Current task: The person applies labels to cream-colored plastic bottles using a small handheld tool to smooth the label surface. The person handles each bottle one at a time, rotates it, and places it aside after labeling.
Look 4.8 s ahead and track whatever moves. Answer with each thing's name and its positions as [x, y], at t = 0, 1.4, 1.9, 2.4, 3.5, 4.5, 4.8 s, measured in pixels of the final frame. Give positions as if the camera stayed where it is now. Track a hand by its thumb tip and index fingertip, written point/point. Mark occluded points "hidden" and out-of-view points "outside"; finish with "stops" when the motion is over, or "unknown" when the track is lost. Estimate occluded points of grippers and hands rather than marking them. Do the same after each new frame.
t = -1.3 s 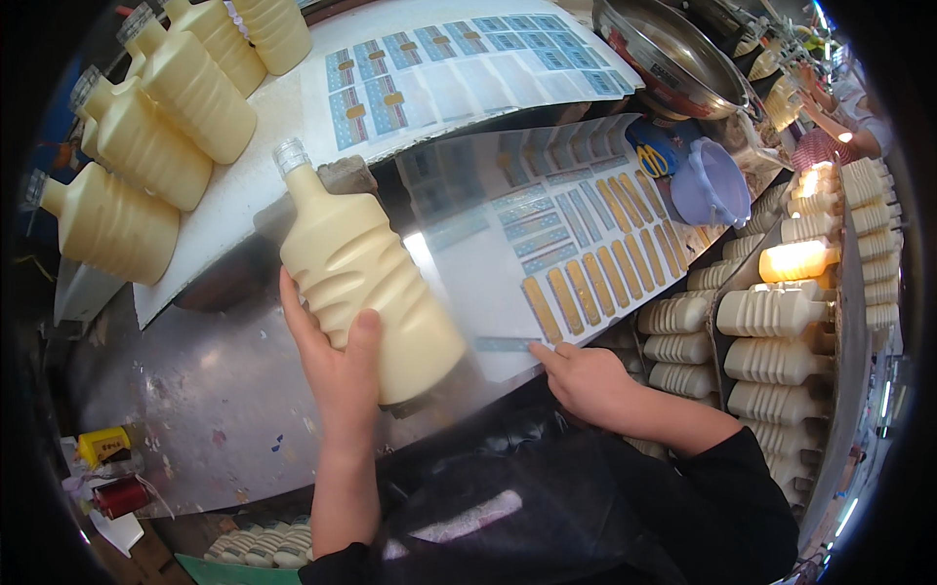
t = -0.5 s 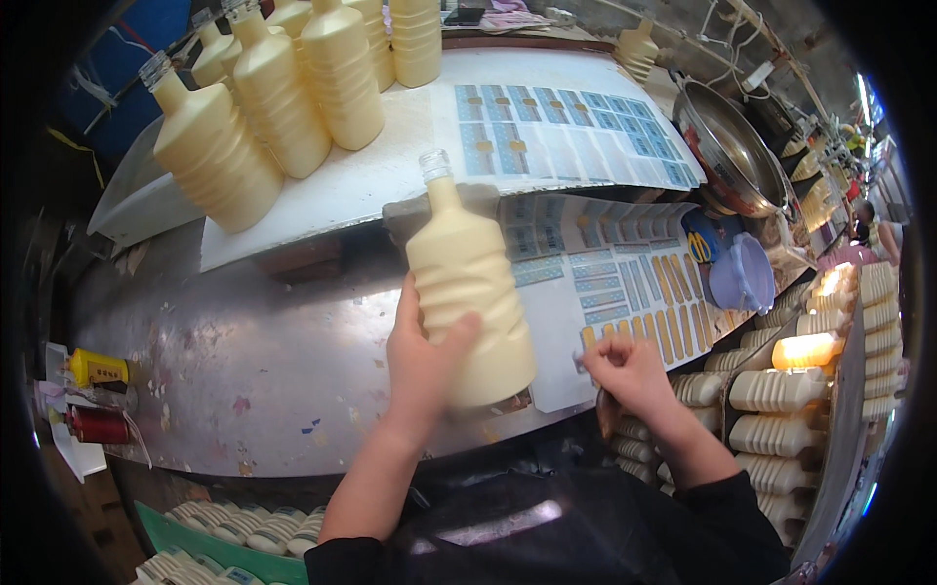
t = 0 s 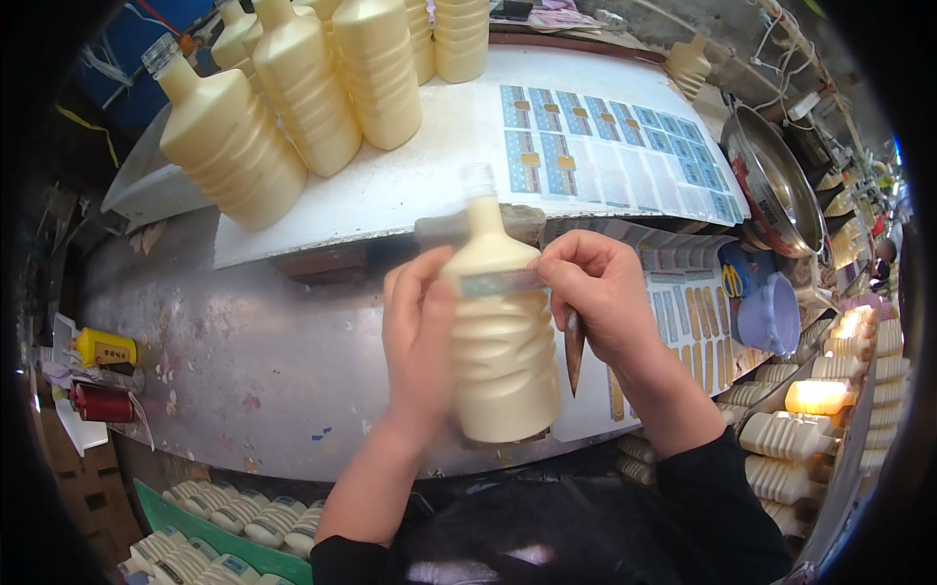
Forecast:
small brown scraper: [574, 351] [563, 345] [567, 333] [564, 348] [568, 365] [581, 333] [577, 341]
blue patterned strip label: [498, 282] [488, 284] [487, 287] [478, 289] [470, 297] [502, 285] [501, 286]
left hand: [460, 288]/[446, 258] [445, 285]/[438, 260] [440, 286]/[432, 259] [424, 287]/[422, 262] [419, 288]/[433, 260] [418, 274]/[451, 254] [448, 276]/[459, 256]
right hand: [536, 263]/[535, 272] [532, 268]/[534, 275] [533, 262]/[532, 265] [522, 266]/[513, 260] [535, 282]/[508, 257] [542, 263]/[526, 254] [538, 267]/[522, 255]

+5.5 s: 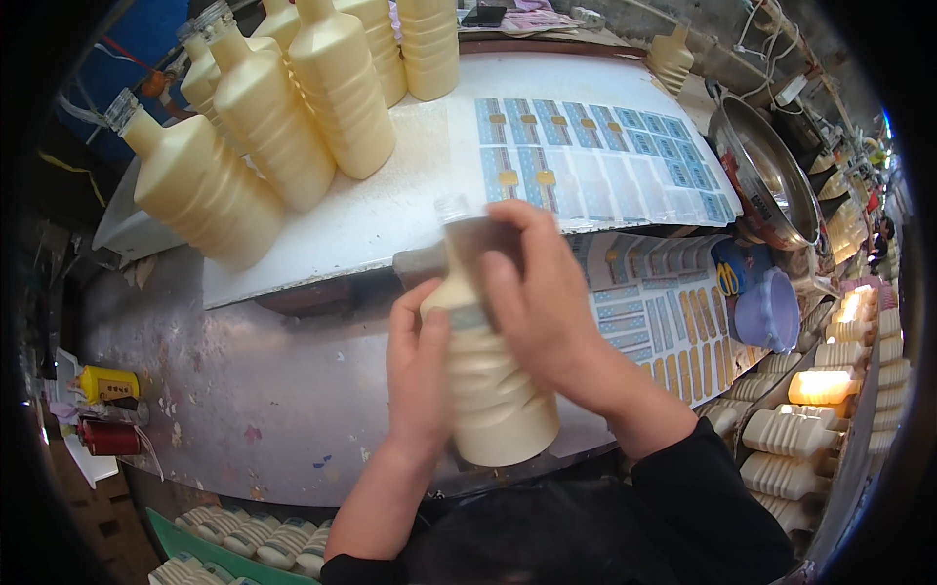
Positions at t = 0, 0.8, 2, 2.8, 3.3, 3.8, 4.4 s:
cream plastic bottle: [488, 366] [484, 368] [488, 352] [468, 356] [466, 354] [474, 344] [477, 347]
small brown scraper: [480, 246] [462, 238] [526, 231] [625, 280] hidden hidden hidden
blue patterned strip label: [468, 317] [466, 316] [481, 306] [445, 309] [448, 308] [462, 287] [467, 286]
blue rectangular label: [688, 205] [688, 205] [688, 205] [688, 205] [669, 199] [544, 449] [519, 447]
left hand: [436, 310]/[441, 285] [523, 360]/[463, 297] [482, 379]/[433, 304] [473, 408]/[414, 345] [472, 409]/[408, 348] [462, 434]/[428, 386] [478, 415]/[434, 380]
right hand: [495, 258]/[500, 210] [484, 258]/[471, 207] [538, 248]/[537, 206] [631, 222]/[616, 223] [664, 228]/[663, 215] [561, 431]/[557, 420] [537, 471]/[537, 454]

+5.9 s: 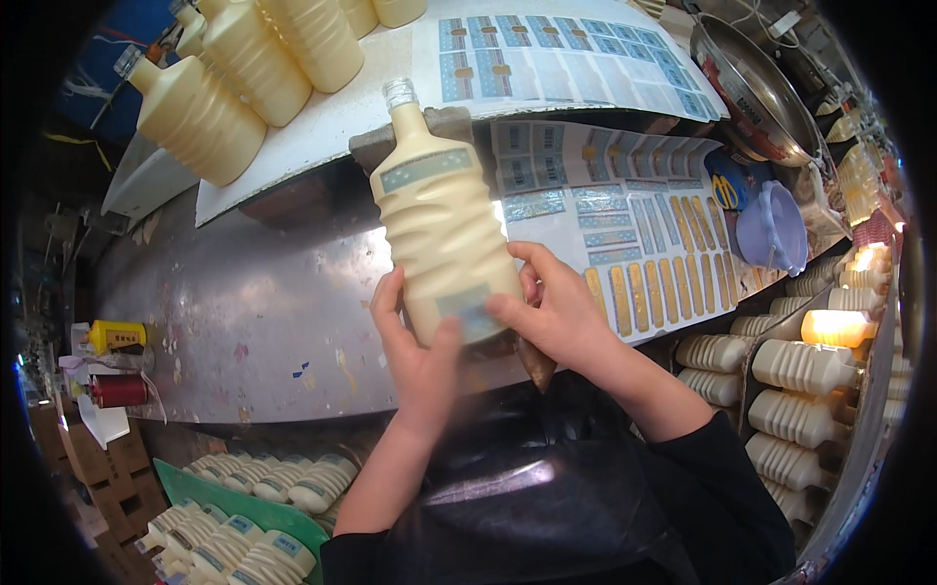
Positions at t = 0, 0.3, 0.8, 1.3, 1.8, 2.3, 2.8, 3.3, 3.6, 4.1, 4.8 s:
small brown scraper: [536, 363] [534, 361] [472, 268] [475, 282] [520, 268] [519, 289] [571, 348] [606, 389] stops
gold strip label: [596, 297] [596, 297] [596, 297] [596, 297] [596, 297] [596, 297] [596, 297] [596, 297] [589, 306] [569, 351] [568, 345]
left hand: [452, 319]/[396, 270] [455, 319]/[399, 270] [467, 324]/[392, 272] [437, 300]/[389, 263] [433, 295]/[395, 264] [465, 331]/[405, 279] [441, 319]/[403, 284] [452, 325]/[445, 287] [468, 336]/[450, 285] [459, 320]/[453, 281] [483, 329]/[418, 270]
right hand: [485, 306]/[508, 252] [487, 301]/[509, 252] [494, 298]/[479, 263] [484, 300]/[489, 252] [525, 282]/[532, 241] [537, 300]/[531, 268] [474, 385]/[447, 379] [590, 342]/[591, 341] [585, 375]/[597, 338] [596, 356]/[587, 329] [583, 334]/[586, 331]

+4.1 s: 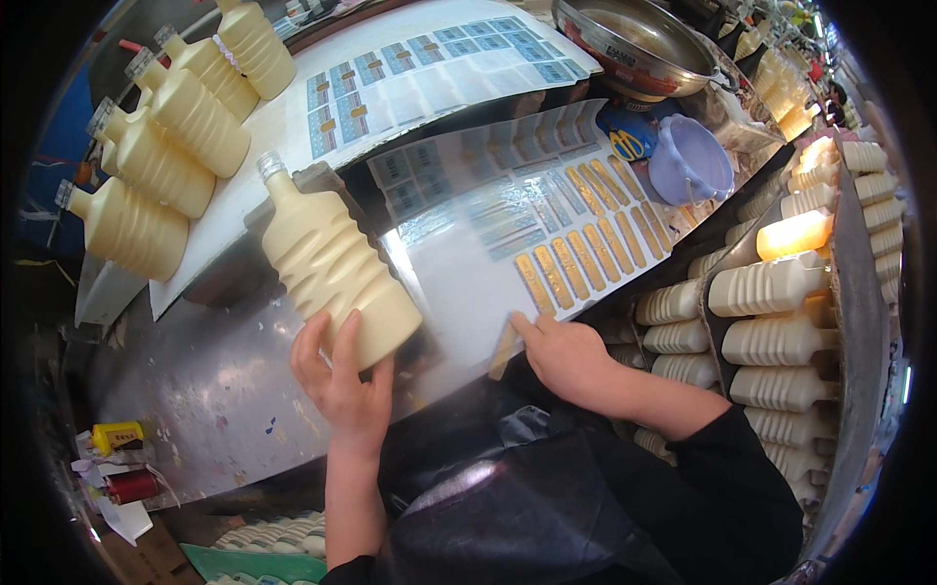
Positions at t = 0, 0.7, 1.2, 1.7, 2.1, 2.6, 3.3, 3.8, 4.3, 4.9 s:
small brown scraper: [543, 376] [546, 377] [372, 258] [393, 277] [387, 278] [386, 277] [393, 274] [401, 271] stops
gold strip label: [504, 348] [494, 343] [301, 236] [319, 244] [321, 246] [320, 247] [317, 251] [320, 246] [325, 253] [327, 252]
left hand: [380, 349]/[356, 317] [400, 351]/[326, 316] [288, 291]/[265, 266] [287, 257]/[281, 245] [293, 246]/[279, 244] [293, 249]/[281, 245] [298, 246]/[282, 238] [291, 246]/[284, 236] [268, 266]/[286, 243] [274, 260]/[290, 247]
right hand: [533, 345]/[516, 322] [504, 329]/[508, 325] [310, 203]/[313, 212] [338, 218]/[349, 225] [336, 221]/[348, 228] [339, 221]/[355, 229] [329, 218]/[345, 212] [333, 216]/[346, 210] [339, 214]/[347, 208] [342, 217]/[348, 209]

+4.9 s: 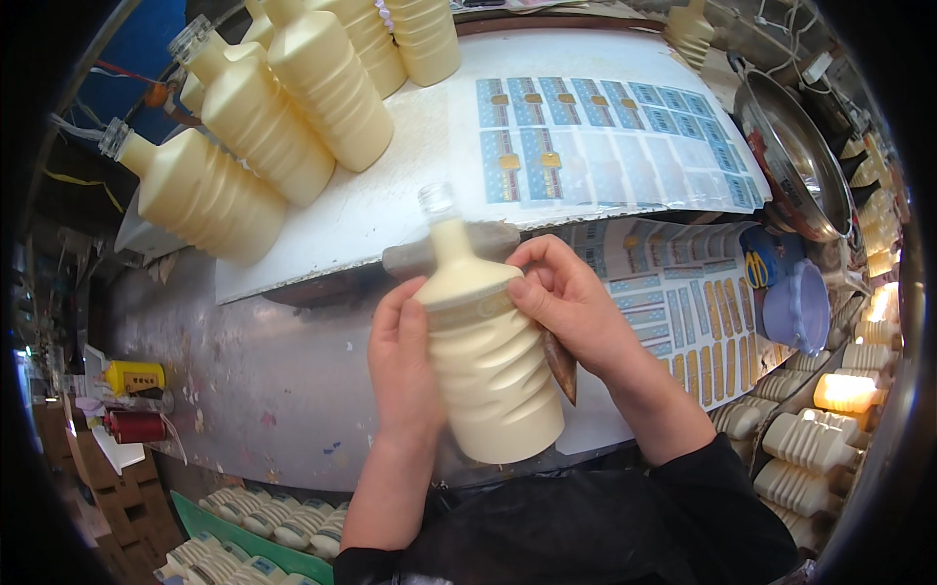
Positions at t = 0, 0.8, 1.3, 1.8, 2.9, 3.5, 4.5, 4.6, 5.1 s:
cream plastic bottle: [485, 348] [486, 347] [490, 349] [507, 346] [474, 357] [480, 350] stops
small brown scraper: [561, 366] [572, 364] [569, 360] [605, 360] [556, 406] [558, 368] [555, 370] [556, 370] [561, 364]
gold strip label: [468, 309] [472, 308] [484, 307] [505, 300] [454, 317] [458, 310] [461, 311] stops
left hand: [402, 299]/[421, 283] [405, 314]/[417, 286] [422, 308]/[428, 284] [462, 340]/[447, 296] [417, 335]/[433, 290] [392, 308]/[415, 279] unknown
right hand: [506, 284]/[508, 270] [525, 279]/[508, 266] [520, 281]/[507, 263] [562, 267]/[534, 261] [519, 319]/[497, 276] [503, 278]/[478, 274] [499, 285]/[482, 273] stops

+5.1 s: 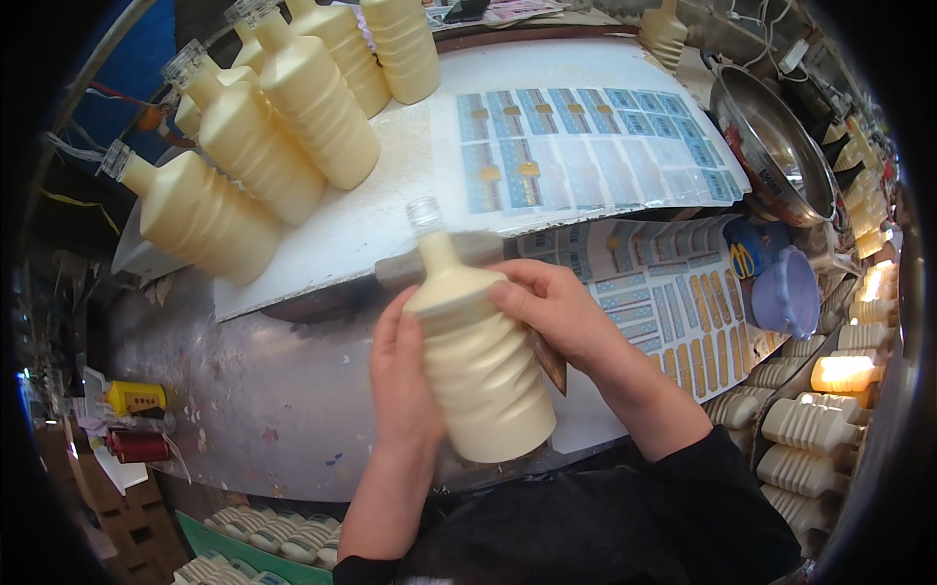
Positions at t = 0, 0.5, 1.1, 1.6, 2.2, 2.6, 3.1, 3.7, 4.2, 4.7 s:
cream plastic bottle: [476, 354] [474, 381] [474, 355] [466, 365] [472, 356] [486, 351] [478, 359] [475, 356] [470, 351] [471, 348]
small brown scraper: [550, 363] [413, 261] [489, 250] [413, 254] [412, 253] [504, 237] [464, 241] [464, 237] [570, 219] [540, 266]
gold strip label: [455, 314] [453, 315] [450, 315] [459, 313] [468, 310] [474, 308] [451, 316] [447, 313] [453, 309] [457, 299]
blue label with gold emblem: [521, 173] [521, 173] [521, 173] [521, 173] [521, 173] [521, 173] [521, 173] [521, 173] [521, 173] [536, 189]
left hand: [402, 310]/[418, 288] [395, 296]/[426, 282] [404, 314]/[425, 289] [524, 355]/[449, 292] [518, 352]/[432, 298] [436, 308]/[439, 296] [446, 336]/[441, 298] [497, 382]/[415, 310] [487, 389]/[398, 318] [483, 409]/[409, 351]
right hand: [488, 290]/[474, 280] [436, 270]/[435, 219] [507, 244]/[502, 201] [435, 272]/[416, 237] [444, 275]/[419, 236] [516, 239]/[507, 199] [480, 249]/[468, 211] [474, 255]/[470, 215] [572, 194]/[554, 174] [561, 236]/[553, 225]

